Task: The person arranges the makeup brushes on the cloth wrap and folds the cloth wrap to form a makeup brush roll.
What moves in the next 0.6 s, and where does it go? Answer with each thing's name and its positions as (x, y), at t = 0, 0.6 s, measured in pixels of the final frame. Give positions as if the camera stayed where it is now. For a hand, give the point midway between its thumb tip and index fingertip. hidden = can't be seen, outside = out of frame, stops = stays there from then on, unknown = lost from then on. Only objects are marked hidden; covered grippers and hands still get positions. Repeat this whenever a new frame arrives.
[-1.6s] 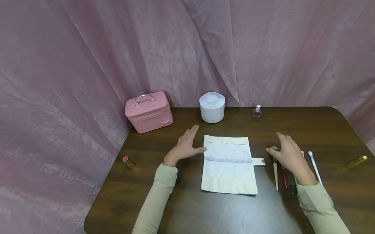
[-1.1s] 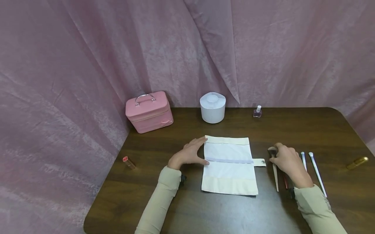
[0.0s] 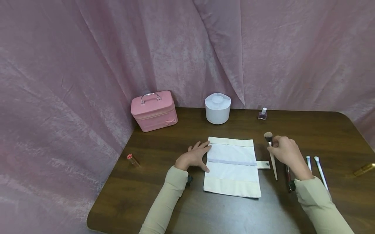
beige-handled angled makeup brush: (272, 156) (254, 138)
right hand: (267, 146) (253, 128)

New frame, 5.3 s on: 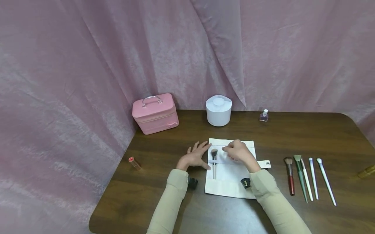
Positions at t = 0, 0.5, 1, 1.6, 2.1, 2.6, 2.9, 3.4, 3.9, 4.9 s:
red-handled makeup brush: (290, 176) (290, 176) (290, 176) (290, 175) (290, 175) (288, 165) (283, 158) (271, 150) (256, 142) (228, 140)
right hand: (222, 151) (243, 146) (269, 153) (288, 169) (289, 169) (284, 160) (279, 153) (268, 144) (254, 137) (227, 134)

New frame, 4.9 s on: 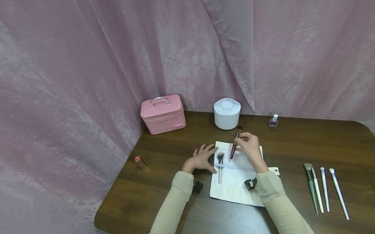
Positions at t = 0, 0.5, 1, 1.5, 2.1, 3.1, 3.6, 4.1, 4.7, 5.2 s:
red-handled makeup brush: (235, 144) (231, 149) (231, 156) (231, 160) (230, 167) (229, 170) stops
right hand: (235, 138) (230, 144) (229, 149) (230, 153) (230, 158) (231, 161) (242, 151) (262, 153) (294, 164) (308, 174)

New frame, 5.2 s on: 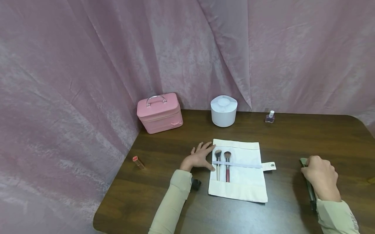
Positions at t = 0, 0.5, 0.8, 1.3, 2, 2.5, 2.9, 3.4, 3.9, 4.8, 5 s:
green makeup brush: (309, 183) (305, 181) (301, 177) (292, 162) (264, 142) (250, 141) (245, 143) (241, 149) (238, 156) (237, 163) (237, 165)
right hand: (304, 169) (301, 170) (296, 166) (290, 149) (266, 135) (251, 135) (247, 136) (242, 138) (237, 144) (235, 153) (236, 156)

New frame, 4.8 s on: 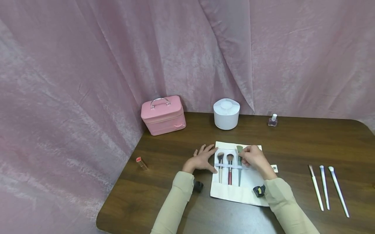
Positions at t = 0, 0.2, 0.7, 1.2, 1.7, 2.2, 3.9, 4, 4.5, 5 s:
slim cream makeup brush: (316, 187) (316, 187) (316, 187) (316, 187) (316, 187) hidden (309, 186) (305, 182) (292, 170) (274, 152)
right hand: (238, 155) (238, 158) (240, 161) (240, 163) (250, 155) (277, 157) (302, 173) (299, 170) (287, 161) (273, 142)

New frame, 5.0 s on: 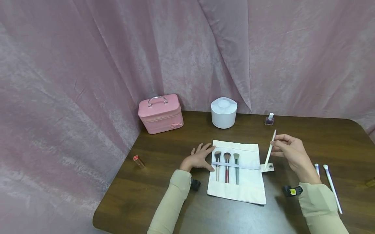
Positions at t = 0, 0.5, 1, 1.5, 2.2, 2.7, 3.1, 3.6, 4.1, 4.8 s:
slim cream makeup brush: (270, 150) (257, 143) (248, 146) (247, 152) (245, 161) (244, 165) (244, 167) (244, 170) stops
right hand: (269, 141) (258, 137) (248, 140) (245, 143) (243, 150) (242, 155) (241, 159) (242, 165) (242, 166) (252, 154)

